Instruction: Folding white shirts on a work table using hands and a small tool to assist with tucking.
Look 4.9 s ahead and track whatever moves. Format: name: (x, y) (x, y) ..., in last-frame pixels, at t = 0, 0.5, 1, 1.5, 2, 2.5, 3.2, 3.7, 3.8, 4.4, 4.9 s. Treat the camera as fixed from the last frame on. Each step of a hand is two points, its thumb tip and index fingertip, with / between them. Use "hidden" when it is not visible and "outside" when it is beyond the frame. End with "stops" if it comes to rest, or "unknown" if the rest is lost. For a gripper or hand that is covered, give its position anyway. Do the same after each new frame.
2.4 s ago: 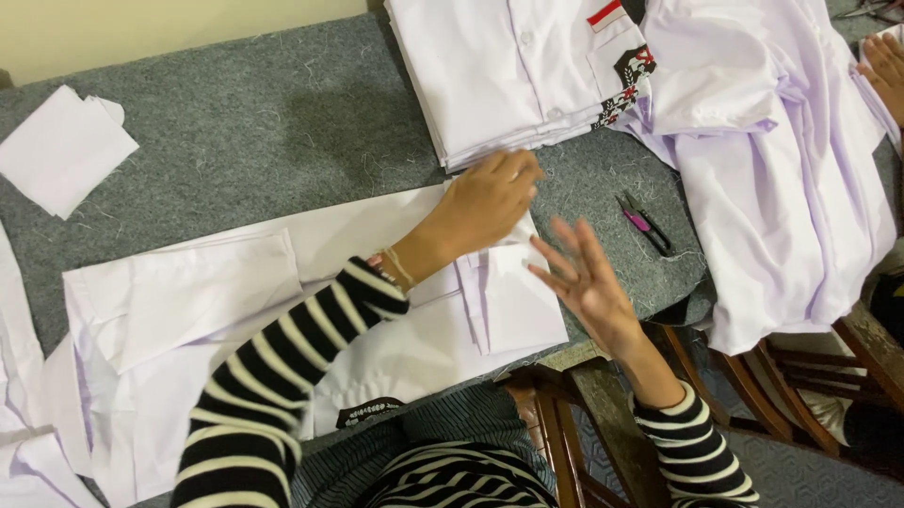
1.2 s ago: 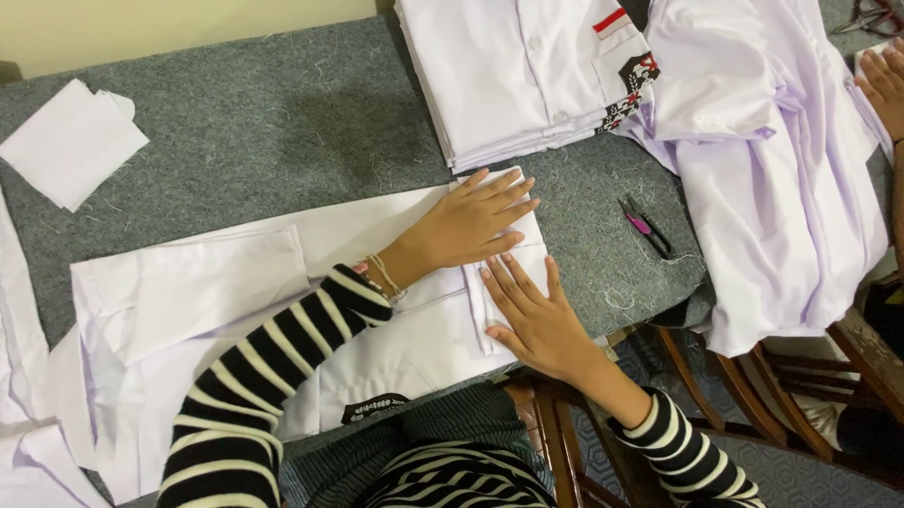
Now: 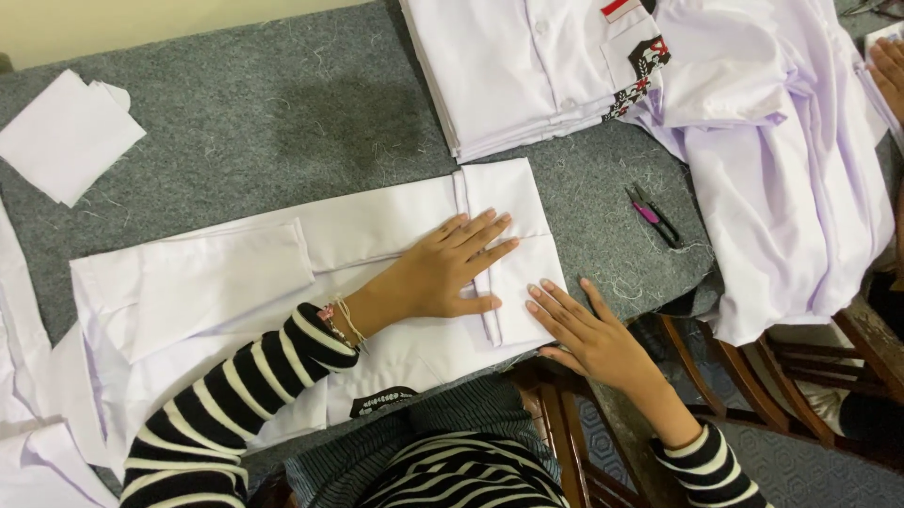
partly folded white shirt: (314, 299) (313, 301) (316, 299) (323, 301) (325, 303) (332, 305) (330, 305) (329, 305) (325, 303) stops
left hand: (499, 306)/(516, 243) (507, 308)/(523, 243) (499, 313)/(516, 245) (525, 354)/(541, 293) (521, 346)/(540, 301) (514, 355)/(537, 311) (507, 328)/(511, 314) (515, 342)/(516, 327) (514, 352)/(514, 340) (523, 218)/(540, 201) (531, 208)/(553, 186)
right hand: (535, 353)/(524, 306) (507, 361)/(495, 317) (500, 372)/(485, 325) (496, 249)/(484, 204) (463, 256)/(449, 201) (458, 252)/(436, 206) (458, 251)/(438, 211) (461, 296)/(431, 251) (471, 298)/(442, 252) (485, 369)/(460, 321) (482, 371)/(461, 330)

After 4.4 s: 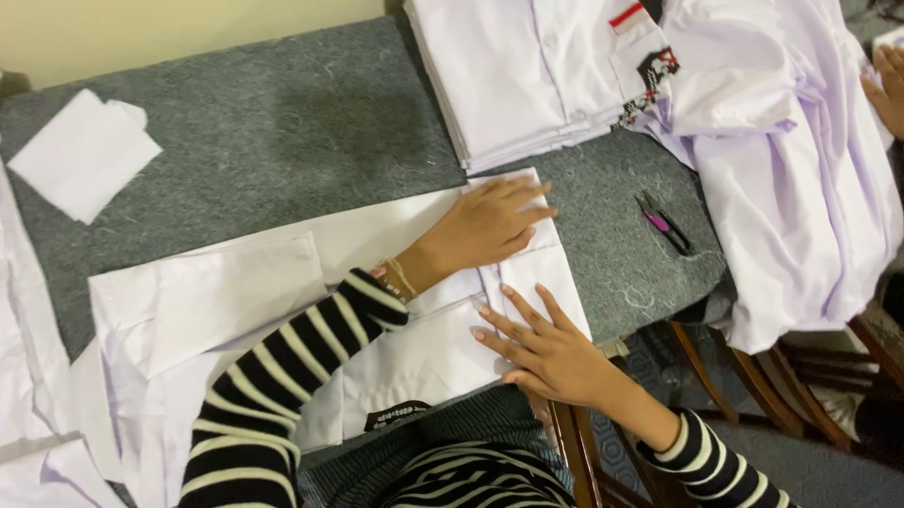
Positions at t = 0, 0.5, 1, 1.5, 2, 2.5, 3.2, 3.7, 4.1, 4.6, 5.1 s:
left hand: (534, 230)/(550, 212) (541, 219)/(563, 197) (546, 221)/(573, 201) (524, 232)/(552, 211) (518, 237)/(537, 218) (531, 256)/(553, 222) (544, 240)/(558, 210) (510, 259)/(518, 207) (513, 252)/(510, 198) (510, 261)/(503, 212) (478, 226)/(486, 215)
right hand: (499, 383)/(473, 335) (495, 384)/(474, 343) (509, 359)/(487, 328) (545, 289)/(509, 269) (533, 360)/(506, 324) (519, 380)/(506, 326) (530, 362)/(527, 306) (503, 376)/(497, 308) (552, 324)/(544, 296) (513, 266)/(519, 223) (524, 247)/(522, 234)

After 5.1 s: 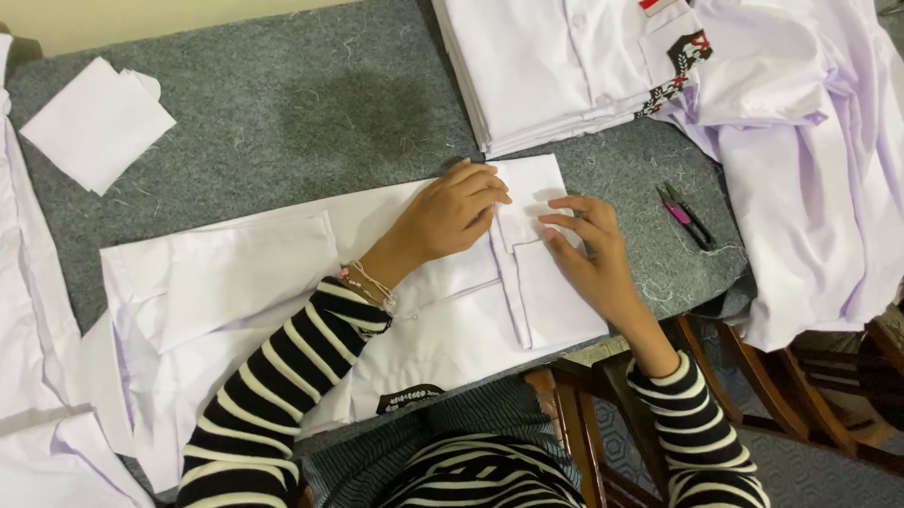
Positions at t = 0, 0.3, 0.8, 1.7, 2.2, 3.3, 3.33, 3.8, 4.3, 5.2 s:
left hand: (496, 211)/(505, 201) (498, 213)/(503, 205) (499, 214)/(502, 207) (497, 215)/(502, 208) (497, 216)/(502, 207) (500, 223)/(502, 208) (500, 223)/(502, 208) (501, 222)/(502, 207) (503, 231)/(506, 211) (523, 267)/(526, 247)
right hand: (543, 234)/(542, 221) (503, 241)/(502, 234) (588, 188)/(591, 194) (561, 214)/(557, 211) (512, 272)/(504, 266) (489, 284)/(504, 260) (489, 281)/(507, 259) (504, 265)/(516, 275) (646, 258)/(655, 225) (589, 318)/(546, 304)

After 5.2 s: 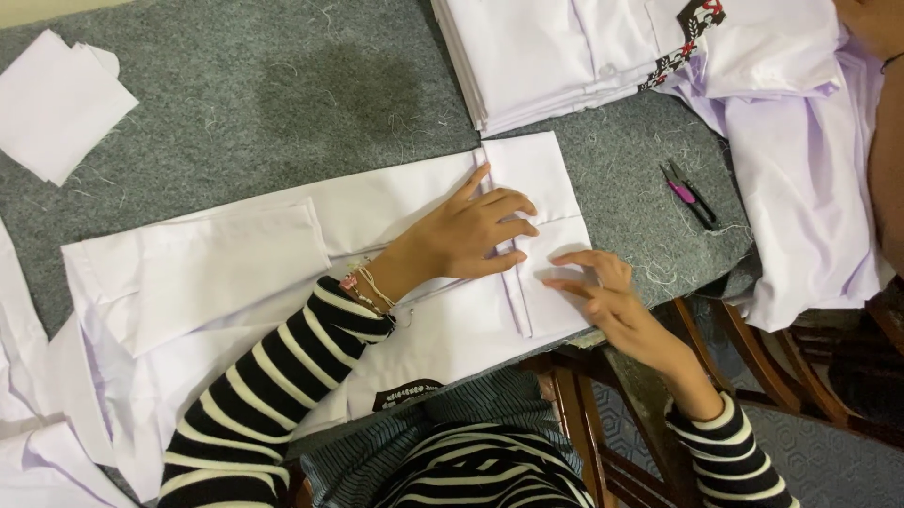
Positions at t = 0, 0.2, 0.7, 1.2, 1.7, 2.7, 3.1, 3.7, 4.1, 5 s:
black and pink thread snips: (686, 195) (686, 195) (686, 195) (686, 195) (686, 195) (686, 195) (686, 195) (686, 195) (679, 186) (571, 281)
left hand: (521, 256)/(524, 236) (521, 257)/(527, 235) (521, 255)/(526, 234) (522, 258)/(526, 234) (522, 257)/(526, 234) (522, 257)/(527, 234) (522, 256)/(526, 235) (530, 287)/(526, 273) (534, 281)/(526, 275) (533, 273)/(524, 268)
right hand: (592, 310)/(546, 295) (585, 319)/(547, 322) (585, 301)/(572, 302) (559, 310)/(550, 271) (559, 317)/(558, 297) (538, 288)/(545, 280) (547, 281)/(552, 279) (546, 281)/(554, 277) (662, 213)/(676, 186) (591, 299)/(580, 274)

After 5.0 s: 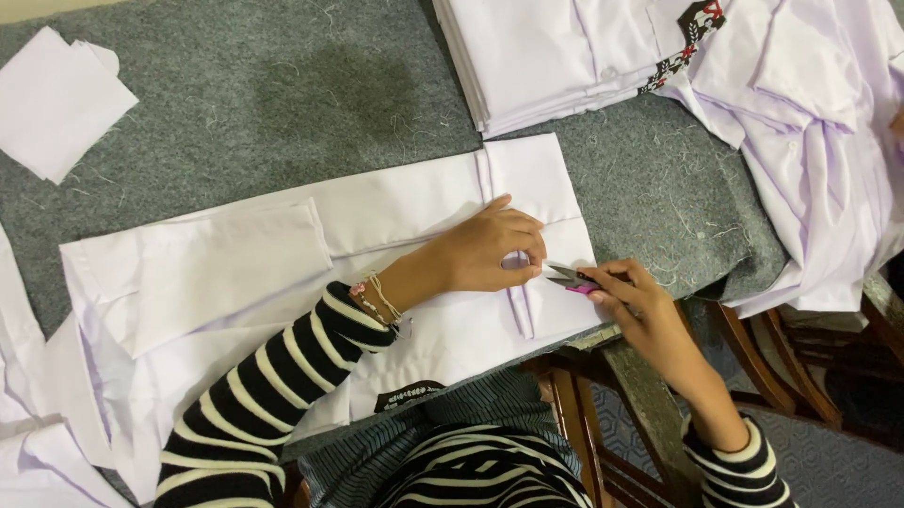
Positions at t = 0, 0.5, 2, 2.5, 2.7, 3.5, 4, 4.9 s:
black and pink thread snips: (576, 281) (569, 286) (567, 285) (572, 284) (571, 285) (603, 274) (620, 289) (603, 326)
left hand: (537, 273)/(529, 267) (541, 273)/(529, 269) (545, 270)/(530, 261) (545, 267)/(533, 257) (546, 267)/(531, 258) (557, 247)/(557, 243) (577, 284)/(575, 277) (546, 299)/(561, 267)
right hand: (595, 299)/(584, 274) (583, 297)/(574, 278) (583, 293)/(572, 276) (587, 291)/(573, 275) (586, 292)/(573, 276) (621, 284)/(585, 272) (580, 290)/(577, 283) (585, 333)/(578, 318)

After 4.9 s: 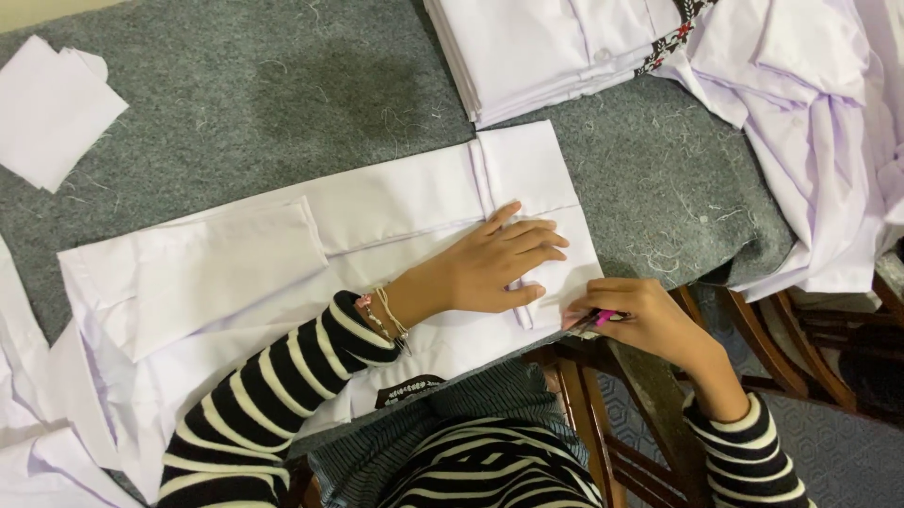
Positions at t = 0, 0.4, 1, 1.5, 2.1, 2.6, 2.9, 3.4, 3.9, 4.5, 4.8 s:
partly folded white shirt: (325, 282) (327, 282) (334, 292) (334, 292) (377, 285) (361, 301) (368, 301) (362, 303) (367, 296) stops
black and pink thread snips: (597, 319) (664, 252) (652, 221) (604, 220) (331, 175) (339, 217) (358, 226) (355, 256) (359, 234) (354, 212) (363, 223)
left hand: (542, 293)/(556, 259) (533, 292)/(553, 263) (546, 354)/(568, 268) (507, 432)/(542, 344) (254, 439)/(242, 373) (213, 315)/(202, 270) (282, 291)/(271, 275) (300, 285)/(297, 280) (321, 288)/(308, 280) stops
right hand: (582, 326)/(575, 311) (626, 260)/(645, 261) (633, 241)/(647, 215) (591, 229)/(582, 204) (311, 198)/(346, 193) (312, 268)/(339, 242) (332, 275)/(357, 250) (323, 283)/(347, 267) (331, 275)/(358, 261) (309, 257)/(348, 244) (321, 267)/(359, 250)

